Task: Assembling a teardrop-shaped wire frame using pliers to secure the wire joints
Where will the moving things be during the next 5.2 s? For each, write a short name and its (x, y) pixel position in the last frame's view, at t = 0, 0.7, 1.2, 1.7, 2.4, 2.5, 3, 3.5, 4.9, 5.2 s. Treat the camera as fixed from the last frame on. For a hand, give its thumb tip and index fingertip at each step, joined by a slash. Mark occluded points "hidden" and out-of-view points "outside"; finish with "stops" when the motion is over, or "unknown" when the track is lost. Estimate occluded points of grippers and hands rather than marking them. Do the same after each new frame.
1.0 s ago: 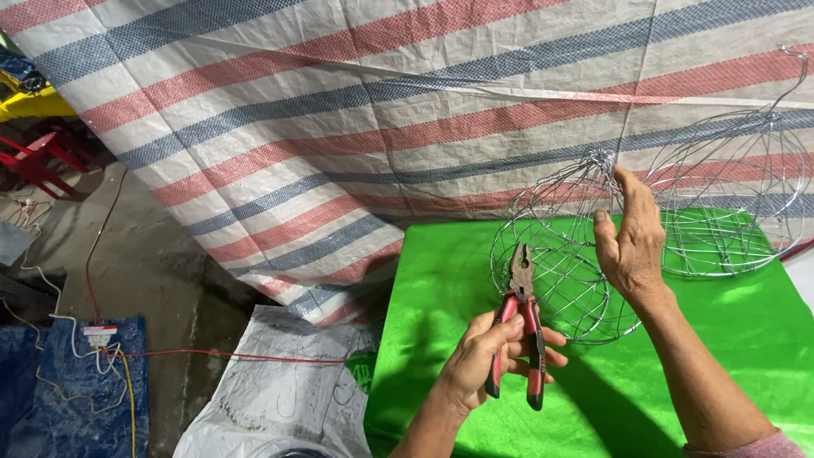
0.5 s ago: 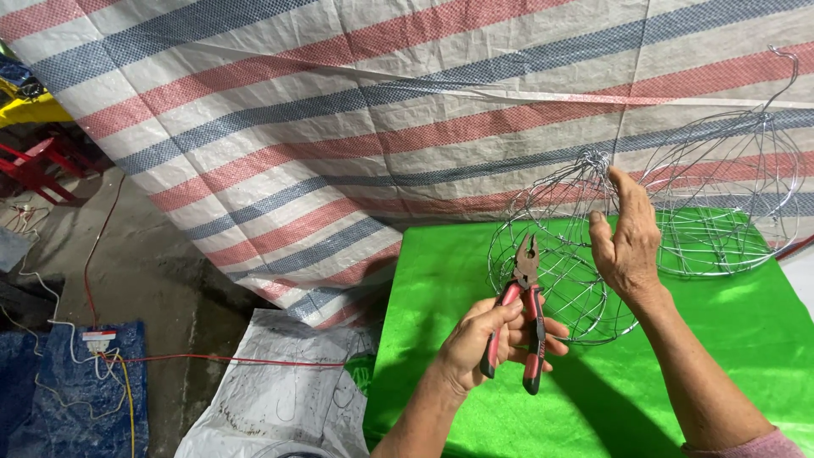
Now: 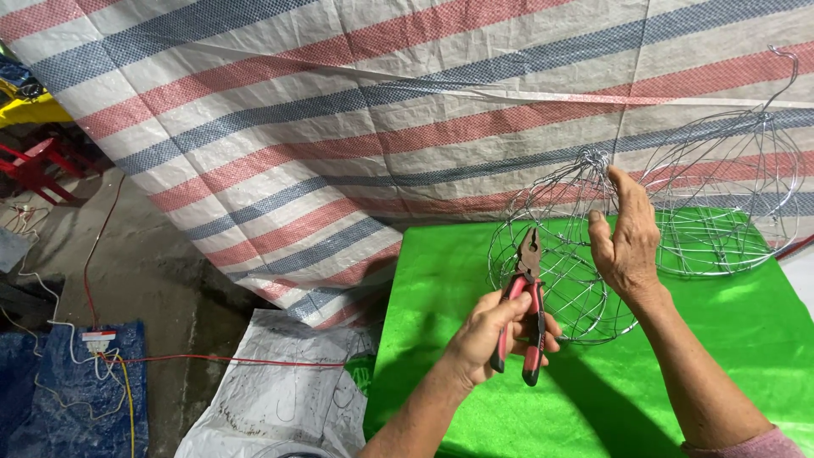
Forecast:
red and black pliers: (525, 290) (526, 294) (511, 310) (502, 299) (504, 297) (504, 299) (500, 293) (498, 290) (497, 312) (498, 308)
left hand: (529, 299)/(540, 303) (534, 306)/(543, 313) (514, 320)/(531, 328) (496, 298)/(521, 303) (504, 304)/(520, 306) (504, 305)/(519, 309) (501, 298)/(518, 301) (501, 294)/(505, 305) (489, 315)/(515, 314) (493, 313)/(518, 310)

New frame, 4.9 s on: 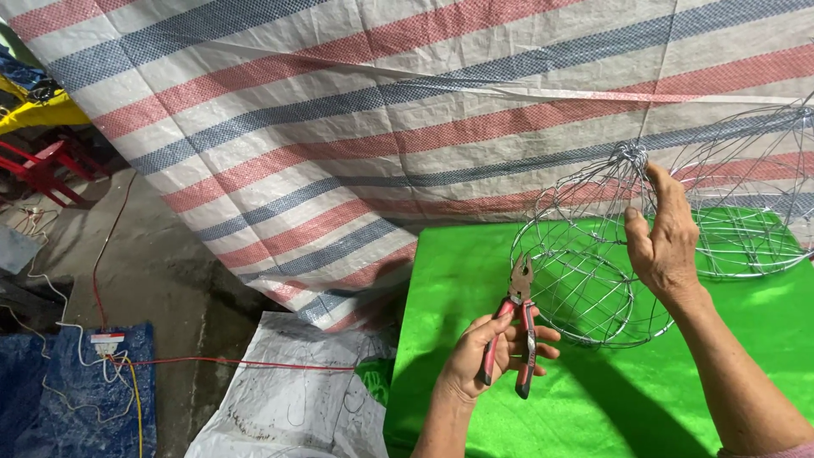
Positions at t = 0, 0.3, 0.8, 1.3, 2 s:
left hand: (509, 316)/(536, 315) (513, 314)/(539, 310) (527, 319)/(535, 324) (510, 332)/(533, 327) (515, 332)/(528, 334)

